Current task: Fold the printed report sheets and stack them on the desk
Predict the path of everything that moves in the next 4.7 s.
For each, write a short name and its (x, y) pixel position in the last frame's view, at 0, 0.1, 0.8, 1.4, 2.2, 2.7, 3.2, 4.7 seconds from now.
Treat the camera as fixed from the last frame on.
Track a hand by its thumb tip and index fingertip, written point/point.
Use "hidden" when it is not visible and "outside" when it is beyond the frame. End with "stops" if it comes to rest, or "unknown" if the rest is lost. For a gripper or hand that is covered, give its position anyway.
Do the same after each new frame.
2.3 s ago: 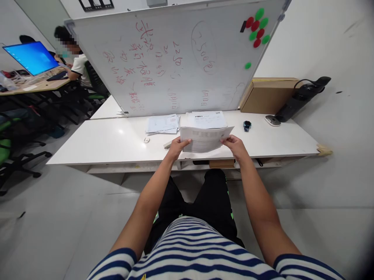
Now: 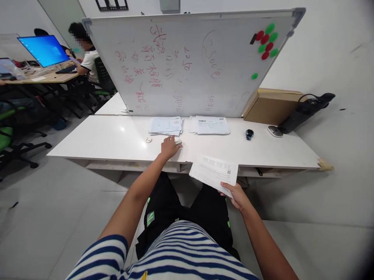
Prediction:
printed report sheets with dense text: (214, 173) (213, 173) (197, 161) (196, 164) (196, 164) (196, 164) (195, 164) (214, 159)
left hand: (181, 145)/(177, 138) (180, 146)/(176, 141) (186, 134)/(184, 138) (187, 137)/(185, 137) (188, 138)/(185, 139) (187, 139)/(186, 140) (185, 135)/(183, 133) (157, 140)/(157, 139)
right hand: (220, 182)/(219, 179) (220, 183)/(219, 179) (205, 169)/(204, 166) (204, 171)/(203, 169) (204, 171)/(203, 169) (204, 171)/(203, 169) (203, 171)/(203, 168) (222, 170)/(224, 166)

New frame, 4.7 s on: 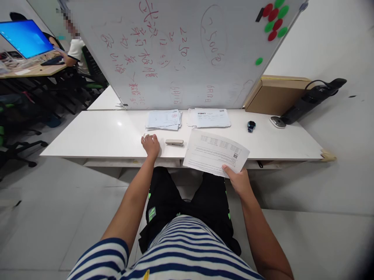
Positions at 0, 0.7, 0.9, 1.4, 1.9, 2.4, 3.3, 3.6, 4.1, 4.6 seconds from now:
printed report sheets with dense text: (215, 154) (203, 156) (202, 156) (199, 154) (201, 157) (188, 145) (178, 147) (177, 152) (178, 120) (159, 116)
left hand: (154, 135)/(154, 134) (177, 158)/(181, 161) (176, 157)/(177, 159) (173, 156)/(177, 153) (176, 159)/(180, 156) (175, 147)/(175, 145) (171, 148)/(171, 147) (168, 151)/(171, 150) (160, 143)/(159, 138) (160, 144)/(160, 138)
right hand: (223, 165)/(226, 160) (219, 163)/(219, 156) (219, 163)/(217, 158) (218, 164)/(212, 160) (216, 168)/(212, 162) (198, 150)/(198, 146) (191, 153)/(189, 154) (192, 160)/(191, 155) (191, 131)/(192, 130) (173, 123)/(174, 120)

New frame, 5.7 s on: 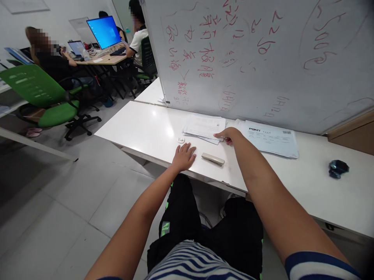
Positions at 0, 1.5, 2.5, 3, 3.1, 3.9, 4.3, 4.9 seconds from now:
report sheets with PONY logo: (270, 139) (274, 142) (249, 193) (239, 204) (240, 205) (244, 203) (240, 203) (238, 211)
right hand: (213, 136)/(221, 136) (269, 153)/(265, 150) (248, 218)/(241, 209) (261, 212)/(269, 207) (263, 211)/(266, 208) (278, 216)/(271, 209) (264, 217)/(261, 211) (256, 220)/(251, 212)

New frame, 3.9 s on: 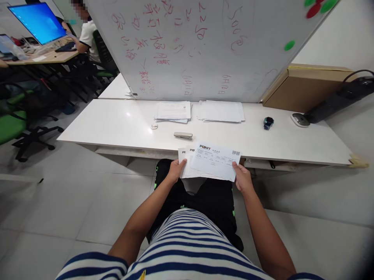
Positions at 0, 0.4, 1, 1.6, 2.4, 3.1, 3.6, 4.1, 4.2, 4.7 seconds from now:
report sheets with PONY logo: (212, 163) (209, 164) (208, 170) (208, 147) (198, 137) (217, 163) (205, 154) stops
left hand: (187, 159)/(188, 160) (188, 159)/(187, 159) (189, 157)/(193, 158) (192, 150)/(192, 146) (186, 140)/(186, 137) (189, 129)/(189, 125) (195, 122)/(194, 121) (194, 125)/(193, 118) (194, 126)/(194, 118) unknown
right hand: (233, 163)/(230, 162) (225, 167)/(225, 165) (220, 171)/(218, 168) (219, 154)/(220, 149) (204, 145)/(205, 141) (222, 171)/(222, 167) (213, 162)/(212, 159) stops

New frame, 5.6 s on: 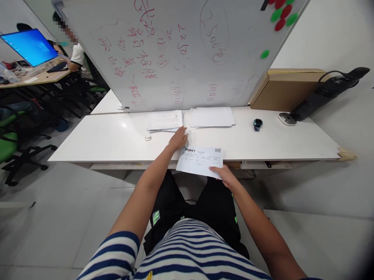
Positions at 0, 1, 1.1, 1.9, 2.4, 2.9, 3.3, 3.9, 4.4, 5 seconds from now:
report sheets with PONY logo: (200, 162) (201, 161) (200, 162) (200, 162) (200, 162) (212, 162) (225, 167) (221, 166) (215, 162) (180, 122)
left hand: (186, 135)/(187, 128) (187, 136)/(188, 130) (187, 136)/(188, 131) (188, 137)/(189, 133) (185, 130)/(187, 133) (169, 139)/(172, 140) stops
right hand: (209, 168)/(208, 165) (209, 168)/(208, 164) (209, 168)/(208, 164) (209, 168)/(208, 164) (209, 168)/(208, 165) (222, 169)/(222, 163) (239, 176)/(237, 161) (235, 175)/(234, 161) (231, 171)/(230, 157) (191, 129)/(192, 125)

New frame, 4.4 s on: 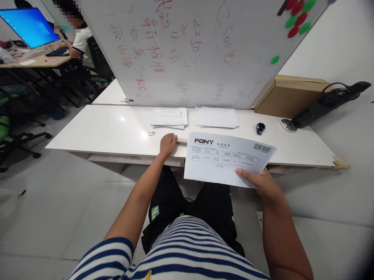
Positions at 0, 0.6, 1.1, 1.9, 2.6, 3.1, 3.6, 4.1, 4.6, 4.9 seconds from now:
report sheets with PONY logo: (227, 159) (189, 118) (166, 116) (171, 115) stops
sheets with blank white backs: (217, 117) (217, 117) (217, 117) (217, 117) (217, 117) (217, 117) (216, 118) (211, 116) (218, 136) (213, 159)
left hand: (176, 136)/(177, 137) (176, 135)/(177, 136) (177, 135)/(178, 136) (177, 135)/(178, 136) (177, 135)/(178, 136) (177, 135)/(178, 136) (177, 135)/(178, 136) (177, 135)/(178, 136) (178, 139)/(183, 138) (197, 151)/(201, 157)
right hand: (237, 169)/(236, 156) (197, 126)/(198, 123) (179, 120)/(181, 117) (198, 122)/(200, 114) (213, 128)/(210, 123) (215, 126)/(213, 124) (215, 126)/(215, 125) (218, 125)/(219, 124) (226, 154)/(224, 150) (217, 174)/(212, 171)

